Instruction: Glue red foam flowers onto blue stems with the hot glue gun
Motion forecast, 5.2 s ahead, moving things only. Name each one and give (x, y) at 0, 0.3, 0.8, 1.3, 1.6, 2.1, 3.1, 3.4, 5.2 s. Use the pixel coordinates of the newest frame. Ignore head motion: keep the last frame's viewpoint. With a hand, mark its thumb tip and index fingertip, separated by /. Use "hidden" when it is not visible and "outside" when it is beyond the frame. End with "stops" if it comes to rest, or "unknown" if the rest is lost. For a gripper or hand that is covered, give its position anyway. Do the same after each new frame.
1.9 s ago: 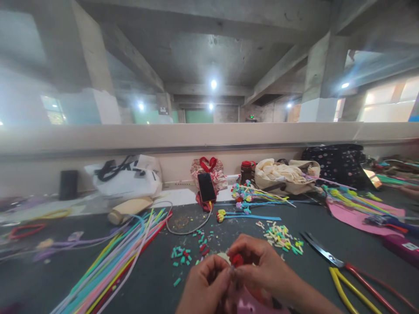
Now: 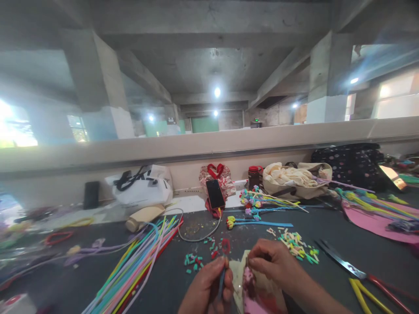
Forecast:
blue stem with red flower: (225, 248) (221, 245) (188, 231) (197, 237) (199, 235) (197, 236) (179, 232) (177, 232) (189, 235)
left hand: (228, 257)/(229, 268) (222, 256)/(222, 265) (188, 243)/(189, 245) (198, 250)/(199, 254) (200, 250)/(200, 253) (197, 249)/(199, 254) (180, 242)/(182, 246) (178, 243)/(181, 246) (192, 245)/(192, 250)
right hand: (253, 262)/(251, 269) (249, 261)/(251, 273) (254, 262)/(258, 271) (260, 229)/(259, 255) (261, 229)/(252, 239) (255, 242)/(264, 261) (215, 265)/(218, 266) (209, 261)/(207, 256) (206, 252)/(205, 253)

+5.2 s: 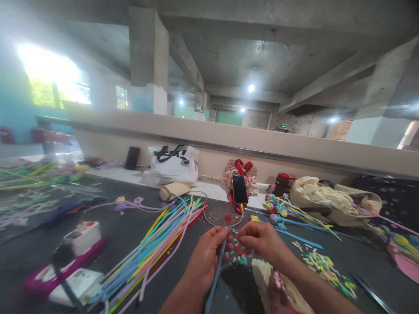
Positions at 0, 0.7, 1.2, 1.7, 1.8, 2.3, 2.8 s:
blue stem with red flower: (228, 220) (250, 236) (256, 228) (255, 232) (255, 232) (251, 233) (265, 247)
small red foam piece: (236, 235) hidden hidden (259, 241) (260, 242) (256, 243) (280, 250)
left hand: (231, 230)/(228, 234) (252, 246)/(249, 254) (259, 237)/(258, 252) (258, 242)/(260, 254) (257, 242)/(260, 255) (253, 243)/(256, 250) (266, 255)/(263, 260)
right hand: (240, 241)/(238, 242) (255, 253)/(255, 258) (260, 243)/(261, 247) (264, 241)/(263, 245) (263, 242)/(264, 247) (261, 243)/(260, 246) (284, 248)/(284, 253)

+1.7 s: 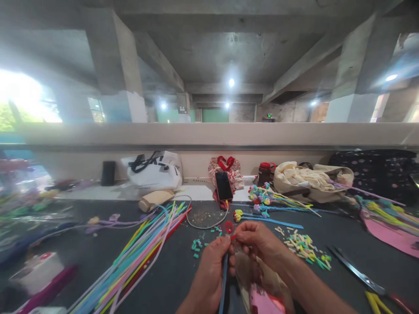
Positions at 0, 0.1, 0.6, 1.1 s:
blue stem with red flower: (228, 229) (229, 229) (227, 231) (240, 242)
small red foam piece: (233, 237) (233, 238) (230, 240) (254, 242)
left hand: (232, 238)/(234, 250) (231, 238)/(234, 251) (229, 240)/(231, 246) (241, 249)/(239, 256)
right hand: (236, 237)/(237, 240) (236, 238)/(239, 242) (234, 239)/(234, 242) (257, 239)/(259, 244)

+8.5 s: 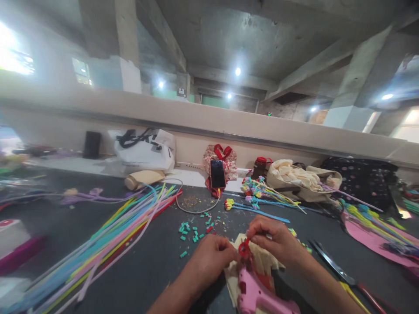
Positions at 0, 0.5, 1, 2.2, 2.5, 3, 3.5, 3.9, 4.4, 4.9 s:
blue stem with red flower: (244, 250) (241, 250) (242, 250) (243, 232) (243, 233) (243, 234) (242, 235) (241, 235) (239, 235) (244, 243)
left hand: (237, 255)/(237, 267) (234, 257)/(238, 269) (234, 256)/(236, 266) (235, 238)/(236, 250) (234, 238)/(237, 250) (234, 240)/(235, 249) (233, 241)/(235, 244) (235, 239)/(237, 245) (239, 241)/(235, 255) unknown
right hand: (252, 238)/(249, 243) (245, 245)/(244, 254) (244, 246)/(243, 254) (237, 245)/(237, 232) (238, 239)/(238, 238) (240, 242)/(237, 242) (239, 242)/(234, 241) (239, 243)/(233, 236) (241, 238)/(237, 236) (247, 239)/(242, 238)

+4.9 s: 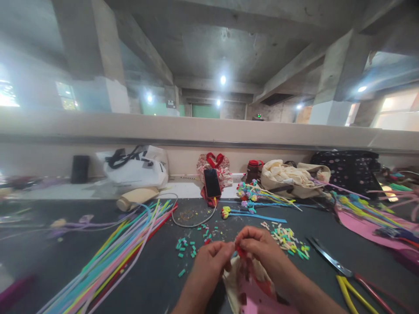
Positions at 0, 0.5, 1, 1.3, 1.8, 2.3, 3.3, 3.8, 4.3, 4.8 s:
right hand: (242, 247)/(238, 247) (242, 242)/(239, 244) (241, 260)/(233, 238) (240, 258)/(234, 246) (242, 253)/(237, 249) (242, 254)/(239, 254) (240, 266)/(231, 246) (249, 233)/(252, 239) (250, 228)/(251, 243) (239, 257)/(232, 245)

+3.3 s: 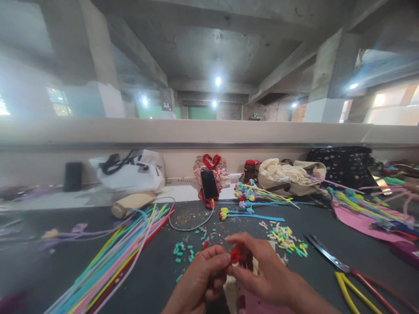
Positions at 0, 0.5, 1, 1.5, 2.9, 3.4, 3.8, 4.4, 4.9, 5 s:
blue stem with red flower: (235, 256) (231, 251) (233, 252) (235, 251) (221, 237) (233, 244) (232, 245) (231, 246) (240, 256) (242, 255)
left hand: (231, 256)/(225, 263) (228, 253)/(223, 256) (232, 257)/(222, 253) (236, 255)/(229, 246) (219, 243)/(218, 245) (232, 254)/(228, 262) (231, 255)/(229, 265) (230, 255)/(234, 265) (240, 262)/(243, 288) (237, 260)/(241, 282)
right hand: (237, 269)/(228, 249) (245, 234)/(249, 240) (247, 229)/(248, 244) (235, 259)/(229, 248) (237, 245)/(231, 236) (231, 256)/(227, 237) (232, 256)/(227, 239) (240, 244)/(232, 235) (238, 271)/(236, 259) (239, 266)/(238, 257)

